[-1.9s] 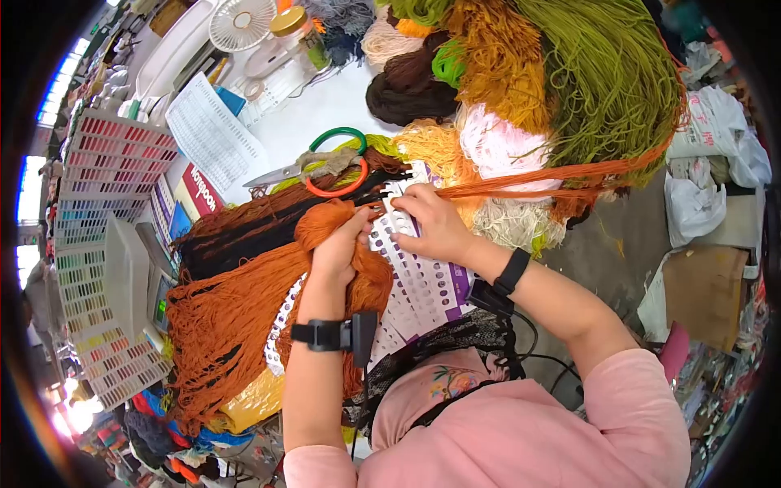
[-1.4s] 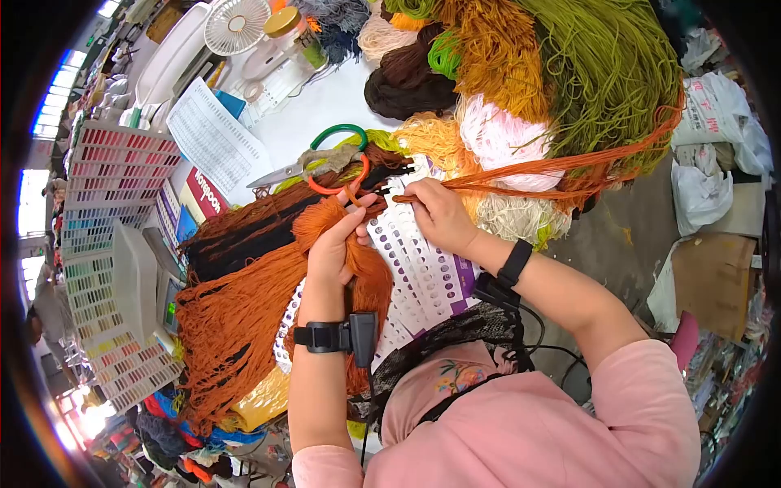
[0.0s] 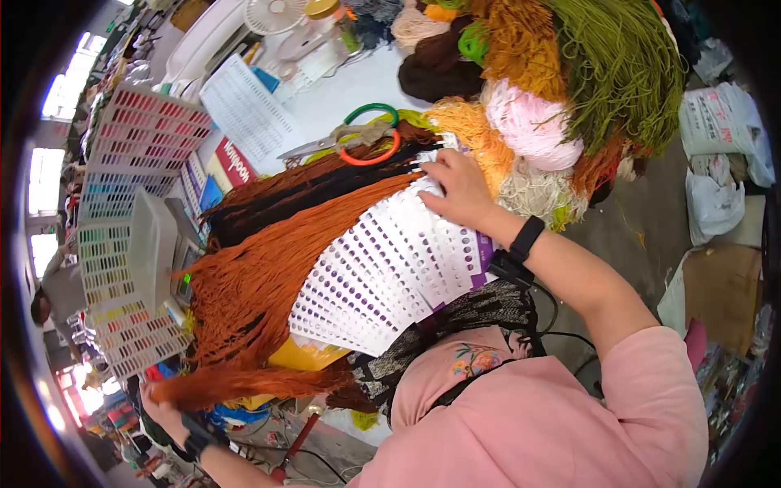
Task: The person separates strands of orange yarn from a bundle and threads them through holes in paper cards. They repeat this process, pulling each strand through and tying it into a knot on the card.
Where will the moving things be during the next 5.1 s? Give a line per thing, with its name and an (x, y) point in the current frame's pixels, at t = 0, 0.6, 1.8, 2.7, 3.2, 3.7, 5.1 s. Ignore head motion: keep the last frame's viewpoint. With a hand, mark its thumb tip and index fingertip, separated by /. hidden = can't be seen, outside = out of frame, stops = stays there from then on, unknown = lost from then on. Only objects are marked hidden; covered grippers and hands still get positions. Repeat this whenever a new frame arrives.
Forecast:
orange yarn bundle: (220, 386) (311, 395) (309, 409) (311, 408) (313, 405) (319, 408) (316, 411)
left hand: (153, 383)/(149, 366) (296, 382)/(319, 352) (318, 397)/(318, 384) (314, 393)/(316, 379) (318, 390)/(318, 380) (297, 395)/(318, 372) (318, 399)/(318, 383)
right hand: (426, 194)/(429, 172) (360, 356)/(361, 353) (329, 399)/(330, 402) (328, 397)/(331, 396) (332, 389)/(330, 391) (333, 383)/(332, 389) (334, 400)/(334, 400)

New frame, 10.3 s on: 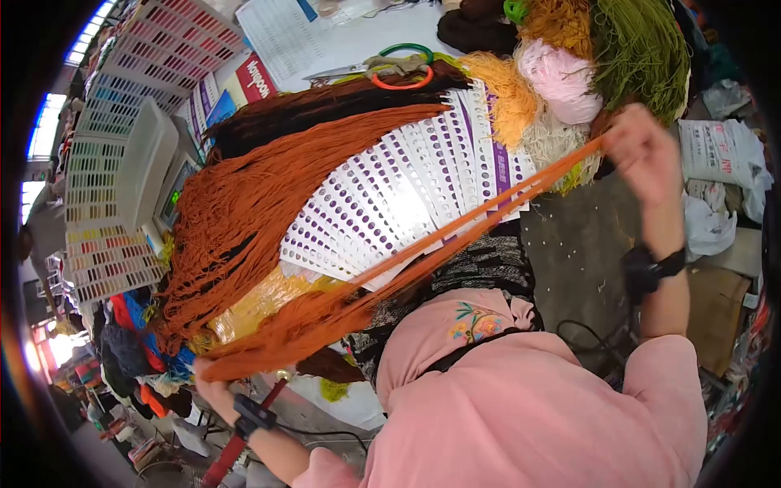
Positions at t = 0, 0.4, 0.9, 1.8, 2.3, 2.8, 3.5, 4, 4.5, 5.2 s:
orange yarn bundle: (271, 344) (274, 319) (319, 277) (251, 347) (229, 368) (215, 347) (224, 351) (232, 332) (279, 368) (260, 377)
orange yarn strands: (488, 213) (483, 184) (503, 180) (532, 164) (496, 157) (298, 308) (312, 297) (273, 329) (324, 205) (256, 338)
left hand: (207, 362)/(210, 362) (204, 288)/(218, 286) (349, 271)/(336, 263) (219, 345)/(221, 345) (192, 365)/(195, 369) (236, 331)/(236, 326) (249, 342)/(254, 344) (243, 313)/(256, 306) (229, 409)/(233, 415) (280, 369)/(263, 339)
right hand: (651, 110)/(652, 126) (603, 96)/(608, 114) (607, 116)/(603, 118) unknown

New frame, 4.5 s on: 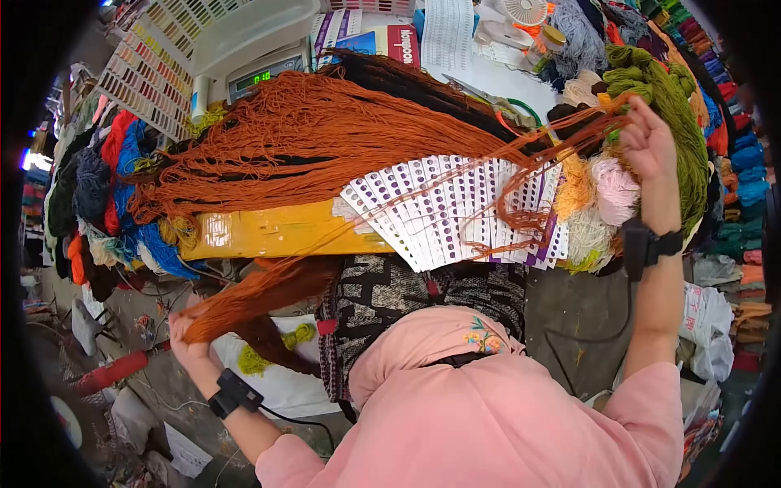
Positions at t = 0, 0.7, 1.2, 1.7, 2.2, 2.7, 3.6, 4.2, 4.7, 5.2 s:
orange yarn bundle: (250, 303) (315, 280) (309, 237) (289, 235) (260, 280) (270, 276) (273, 290) (226, 300) (252, 279) (259, 276)
orange yarn strands: (531, 165) (430, 217) (460, 204) (466, 150) (426, 150) (443, 155) (501, 177) (488, 188) (600, 136) (619, 154)
left hand: (169, 316)/(171, 325) (359, 279)/(359, 239) (366, 239)/(373, 200) (323, 256)/(324, 247) (245, 283)/(259, 292) (273, 297)/(286, 301) (274, 270)/(289, 274) (156, 274)/(164, 277) (224, 234)/(230, 231) (227, 235)/(242, 227)
right hand: (639, 100)/(635, 98) (447, 225)/(438, 235) (571, 139)/(566, 165) (581, 75)/(583, 97) (642, 21)/(640, 39) unknown

